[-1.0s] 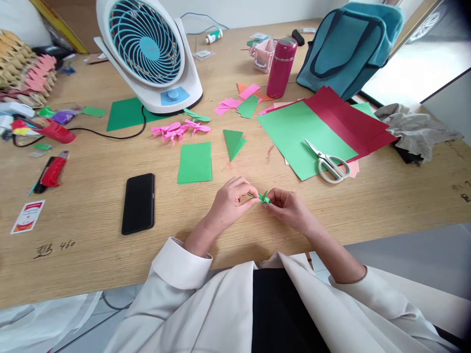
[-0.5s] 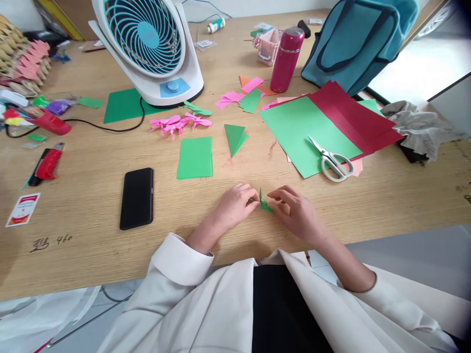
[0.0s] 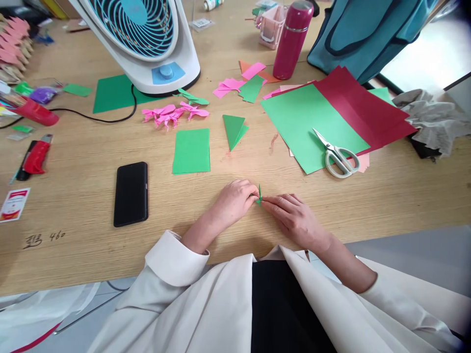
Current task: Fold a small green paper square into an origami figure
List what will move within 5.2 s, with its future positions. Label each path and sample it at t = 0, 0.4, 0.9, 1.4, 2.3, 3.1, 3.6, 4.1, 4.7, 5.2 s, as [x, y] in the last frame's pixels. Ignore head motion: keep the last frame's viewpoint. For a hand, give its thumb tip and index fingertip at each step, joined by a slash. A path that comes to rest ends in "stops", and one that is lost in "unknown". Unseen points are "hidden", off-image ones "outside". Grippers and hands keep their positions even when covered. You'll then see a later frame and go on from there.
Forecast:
small green origami figure: [260, 199] [260, 197] [261, 198] [258, 196] [258, 197] [258, 197] [266, 200] [269, 190] [267, 173] [262, 178]
left hand: [256, 197]/[256, 201] [255, 198]/[255, 202] [255, 201]/[254, 204] [254, 206]/[258, 203] [252, 212]/[259, 205] [253, 201]/[249, 203] [260, 204]/[258, 204] [275, 193]/[263, 192] [271, 175]/[260, 177] [262, 176]/[254, 182]
right hand: [273, 213]/[259, 204] [273, 214]/[258, 205] [273, 212]/[259, 206] [272, 213]/[257, 205] [272, 214]/[259, 207] [267, 213]/[261, 208] [271, 205]/[273, 204] [272, 196]/[275, 196] [265, 180]/[268, 178] [260, 183]/[263, 183]

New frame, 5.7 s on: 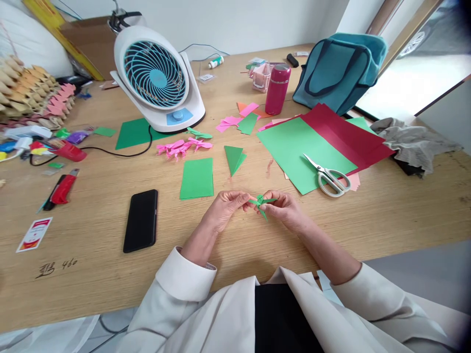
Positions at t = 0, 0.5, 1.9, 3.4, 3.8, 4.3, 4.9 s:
small green origami figure: [261, 202] [255, 200] [250, 197] [250, 198] stops
left hand: [252, 195]/[256, 202] [262, 200]/[256, 204] [256, 195]/[251, 202] [261, 199]/[254, 205] [259, 199]/[254, 206] [264, 203]/[256, 206] [260, 204]/[257, 207]

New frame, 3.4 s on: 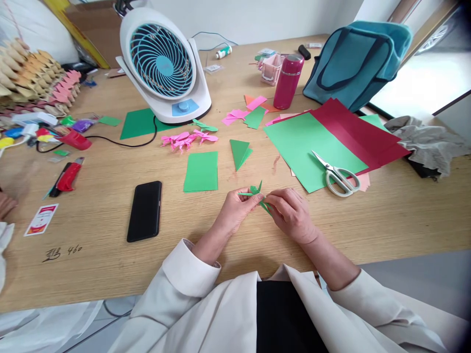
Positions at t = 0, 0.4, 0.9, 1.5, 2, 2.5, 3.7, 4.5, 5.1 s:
right hand: [268, 204]/[262, 201] [268, 201]/[266, 202] [266, 195]/[272, 198] [268, 194]/[272, 199] [267, 194]/[271, 200] [266, 195]/[271, 200] [265, 199]/[267, 204] [265, 198]/[268, 204] [261, 204]/[261, 202]

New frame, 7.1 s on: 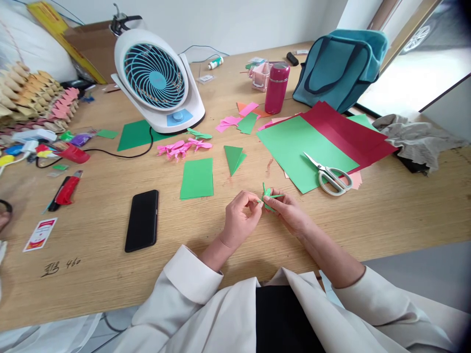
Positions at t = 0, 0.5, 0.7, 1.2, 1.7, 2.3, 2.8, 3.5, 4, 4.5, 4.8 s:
small green origami figure: [269, 196] [267, 197] [266, 197] [267, 196] [266, 196] [266, 197] [269, 199] [267, 198] [268, 198] [264, 198] [260, 201]
left hand: [260, 203]/[260, 206] [258, 201]/[255, 203] [259, 202]/[257, 202] [258, 202]/[256, 205] [259, 204]/[255, 198] [263, 206]/[256, 197] [265, 205]/[262, 192] [265, 209]/[263, 195] [266, 207]/[263, 193] [264, 204]/[261, 199] [260, 200]/[254, 202]
right hand: [263, 198]/[266, 202] [261, 199]/[265, 201] [262, 198]/[264, 202] [262, 198]/[265, 202] [262, 199]/[266, 203] [260, 202]/[267, 203] [264, 202]/[269, 203] [262, 203]/[269, 204] [262, 203]/[269, 204] [260, 204]/[266, 204] [257, 208]/[259, 207]

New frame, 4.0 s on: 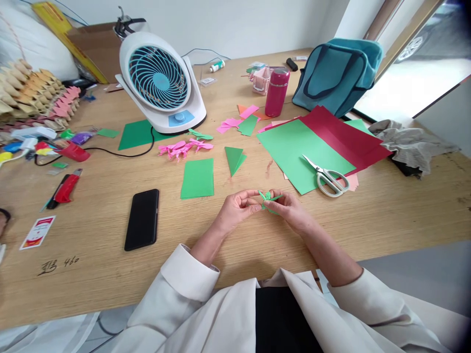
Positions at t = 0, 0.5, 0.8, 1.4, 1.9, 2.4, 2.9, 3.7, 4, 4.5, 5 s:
small green origami figure: [268, 198] [264, 198] [260, 201] [260, 204] [256, 208] [258, 212] [258, 212] [259, 206] [257, 204] [253, 201] [252, 205]
left hand: [266, 207]/[263, 194] [264, 204]/[261, 199] [260, 200]/[255, 202] [260, 205]/[256, 206] [263, 202]/[256, 206] [262, 201]/[254, 209] [262, 201]/[254, 209] [265, 205]/[258, 206] [265, 204]/[259, 205] [258, 201]/[258, 201] [261, 206]/[261, 205]
right hand: [262, 203]/[269, 204] [260, 204]/[266, 204] [257, 207]/[259, 207] [256, 208]/[259, 211] [256, 208]/[261, 212] [261, 203]/[262, 203] [261, 203]/[262, 204] [262, 203]/[263, 205] stops

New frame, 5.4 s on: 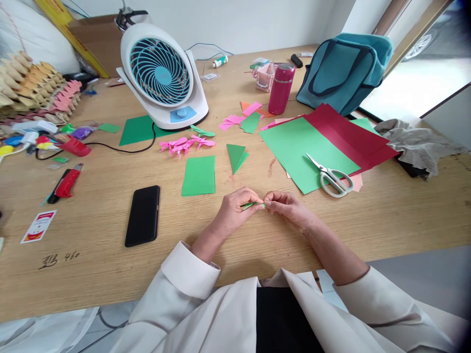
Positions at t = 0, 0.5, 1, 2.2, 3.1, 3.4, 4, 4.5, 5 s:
left hand: [265, 206]/[263, 206] [262, 204]/[262, 204] [263, 205]/[263, 206] [262, 202]/[260, 204] [262, 200]/[260, 200] [262, 199]/[259, 201] [261, 201]/[259, 203] [259, 201]/[257, 204] [255, 199]/[254, 201]
right hand: [265, 202]/[266, 207] [262, 202]/[265, 204] [263, 203]/[266, 207] [260, 203]/[263, 206] [259, 200]/[262, 204] [259, 199]/[263, 203] [261, 198]/[266, 204] [259, 200]/[264, 205] [263, 197]/[261, 199]

